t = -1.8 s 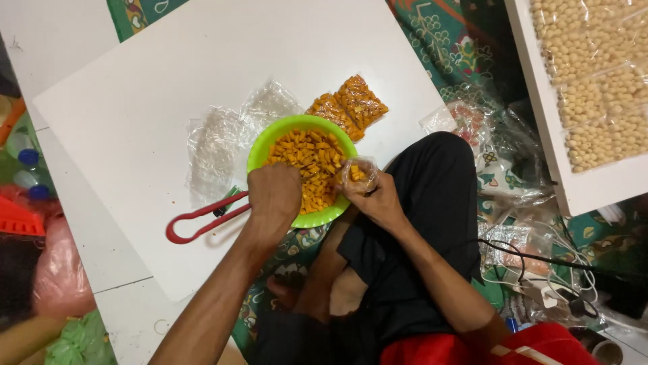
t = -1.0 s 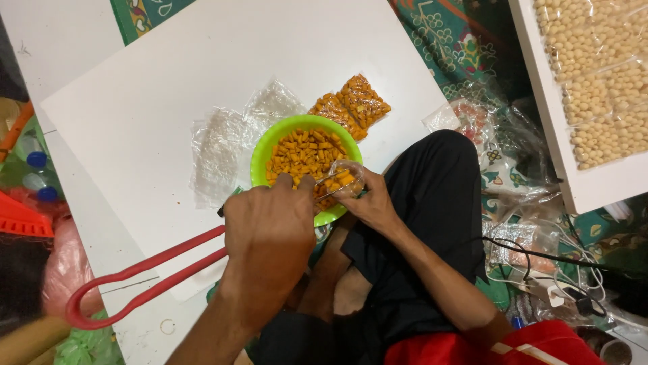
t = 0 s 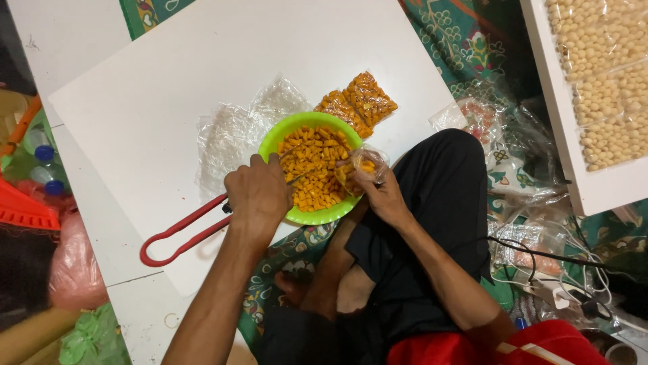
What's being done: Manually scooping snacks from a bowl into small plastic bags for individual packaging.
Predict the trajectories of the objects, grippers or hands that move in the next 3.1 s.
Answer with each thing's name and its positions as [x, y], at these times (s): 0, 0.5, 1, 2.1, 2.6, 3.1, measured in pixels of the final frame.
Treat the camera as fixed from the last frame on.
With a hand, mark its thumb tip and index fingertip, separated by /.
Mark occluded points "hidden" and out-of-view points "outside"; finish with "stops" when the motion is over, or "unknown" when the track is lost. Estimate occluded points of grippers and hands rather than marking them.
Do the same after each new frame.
red-handled metal tongs: [223, 211] [234, 205] [188, 230] [209, 260] [234, 242] [215, 245]
small open plastic bag of snacks: [364, 169] [363, 169] [356, 170] [344, 176] [342, 182] [352, 175]
left hand: [286, 191]/[269, 161] [277, 181]/[275, 181] [274, 185]/[277, 183] [304, 211]/[297, 198] [313, 197]/[313, 206] [311, 197]/[296, 176]
right hand: [350, 175]/[347, 159] [342, 181]/[344, 161] [334, 187]/[344, 162] [330, 195]/[336, 161] [329, 195]/[333, 163] [337, 186]/[342, 153]

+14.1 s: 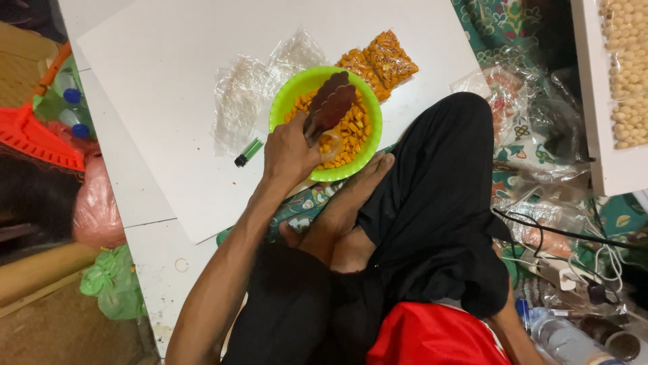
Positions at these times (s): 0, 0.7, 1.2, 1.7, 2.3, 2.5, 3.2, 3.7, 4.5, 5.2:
red-handled metal tongs: [309, 127] [309, 142] [311, 144] [305, 145] [300, 147] [298, 155] [287, 159] [301, 136] [313, 125] [310, 135]
small open plastic bag of snacks: [328, 145] [330, 152] [330, 153] [326, 153] [322, 161] [324, 165] [317, 167] [318, 151] [334, 138] [352, 141]
left hand: [310, 141]/[310, 137] [327, 152]/[308, 127] [312, 151]/[310, 138] [306, 153]/[305, 145] [304, 159]/[300, 146] [305, 161]/[305, 145] [297, 162]/[298, 147] [313, 144]/[307, 137] [326, 133]/[315, 131] [321, 134]/[320, 129]
right hand: [476, 363]/[471, 354] [543, 304]/[545, 302] unknown

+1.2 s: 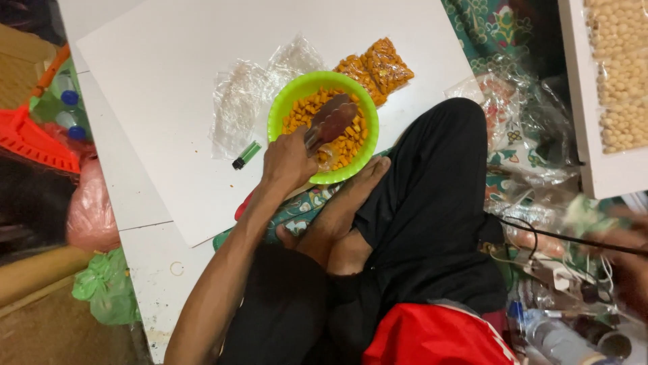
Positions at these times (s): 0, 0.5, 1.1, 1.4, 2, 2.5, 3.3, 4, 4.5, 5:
red-handled metal tongs: [306, 147] [300, 149] [295, 150] [293, 158] [282, 162] [296, 139] [307, 128] [304, 138] [305, 127] [282, 100]
small open plastic bag of snacks: [324, 156] [320, 156] [316, 164] [319, 168] [312, 170] [313, 154] [328, 141] [345, 144] [340, 140] [347, 121]
left hand: [307, 154]/[304, 141] [301, 156]/[300, 148] [299, 162]/[295, 149] [300, 164]/[299, 149] [292, 165]/[292, 150] [307, 147]/[301, 140] [320, 136]/[309, 135] [314, 137]/[314, 132] [318, 136]/[316, 117] [305, 106]/[281, 96]

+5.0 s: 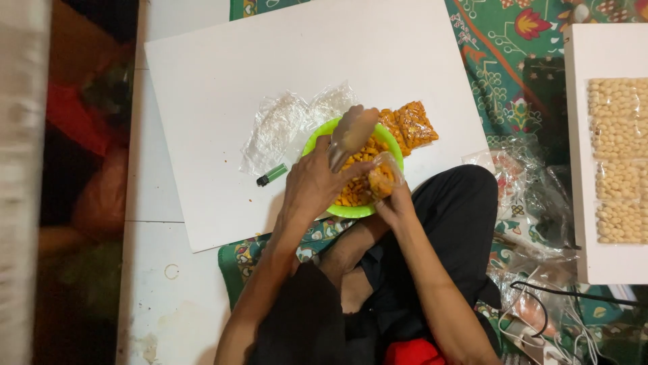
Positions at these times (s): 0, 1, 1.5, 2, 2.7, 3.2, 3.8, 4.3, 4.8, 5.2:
red-handled metal tongs: [339, 152] [281, 211] [288, 216] [290, 208] [257, 210] [246, 246] [276, 331] [296, 326] [286, 318] [277, 311]
small open plastic bag of snacks: [382, 177] [382, 171] [374, 175] [382, 174] [408, 177] [408, 188] [409, 189] [414, 187] [411, 187] [388, 188]
green bowl of orange snacks: [352, 167] [352, 167] [352, 167] [352, 167] [352, 167] [346, 168] [343, 166] [344, 167] [342, 169] [325, 170]
left hand: [363, 163]/[336, 147] [332, 192]/[312, 182] [318, 184]/[320, 191] [339, 181]/[318, 177] [275, 191]/[268, 186] [263, 229]/[256, 217] [286, 350]/[276, 348] [376, 234]/[366, 213] [375, 238]/[372, 213] [374, 234]/[377, 213]
right hand: [379, 167]/[379, 169] [388, 171]/[378, 164] [386, 168]/[371, 161] [400, 164]/[372, 152] [417, 165]/[386, 152] [414, 177]/[381, 161] [409, 178]/[379, 165] [419, 179]/[383, 165] [416, 177]/[380, 164] [395, 179]/[362, 165]

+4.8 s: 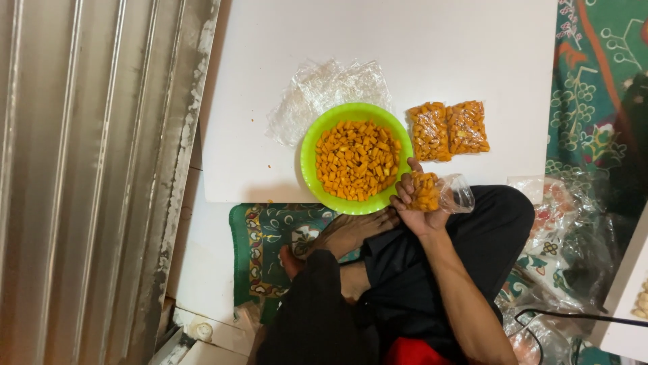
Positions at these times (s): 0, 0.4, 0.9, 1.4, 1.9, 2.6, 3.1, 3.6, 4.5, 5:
red-handled metal tongs: [272, 287] [265, 278] [255, 267] [228, 177] [274, 167] [226, 199] [226, 210] [242, 207] [258, 188] [255, 191]
small open plastic bag of snacks: [438, 193] [411, 186] [408, 175] [394, 146] [387, 152] [372, 152] [366, 162] [368, 163] [386, 153] [389, 148]
green bowl of orange snacks: [357, 158] [340, 153] [334, 154] stops
left hand: [386, 232]/[391, 205] [387, 226]/[398, 205] [356, 233]/[372, 206] [325, 188]/[314, 154] [320, 163]/[312, 142] [304, 165]/[301, 152] [319, 181]/[315, 162] [336, 186]/[330, 157] [320, 164]/[305, 130] [310, 160]/[313, 141]
right hand: [448, 183]/[411, 157] [421, 180]/[390, 153] [426, 165]/[395, 146] [413, 153]/[392, 131] [405, 153]/[383, 137] [395, 141]/[379, 121] [388, 156]/[377, 132] [389, 154]/[374, 135] [404, 156]/[384, 128] [405, 155]/[387, 125]

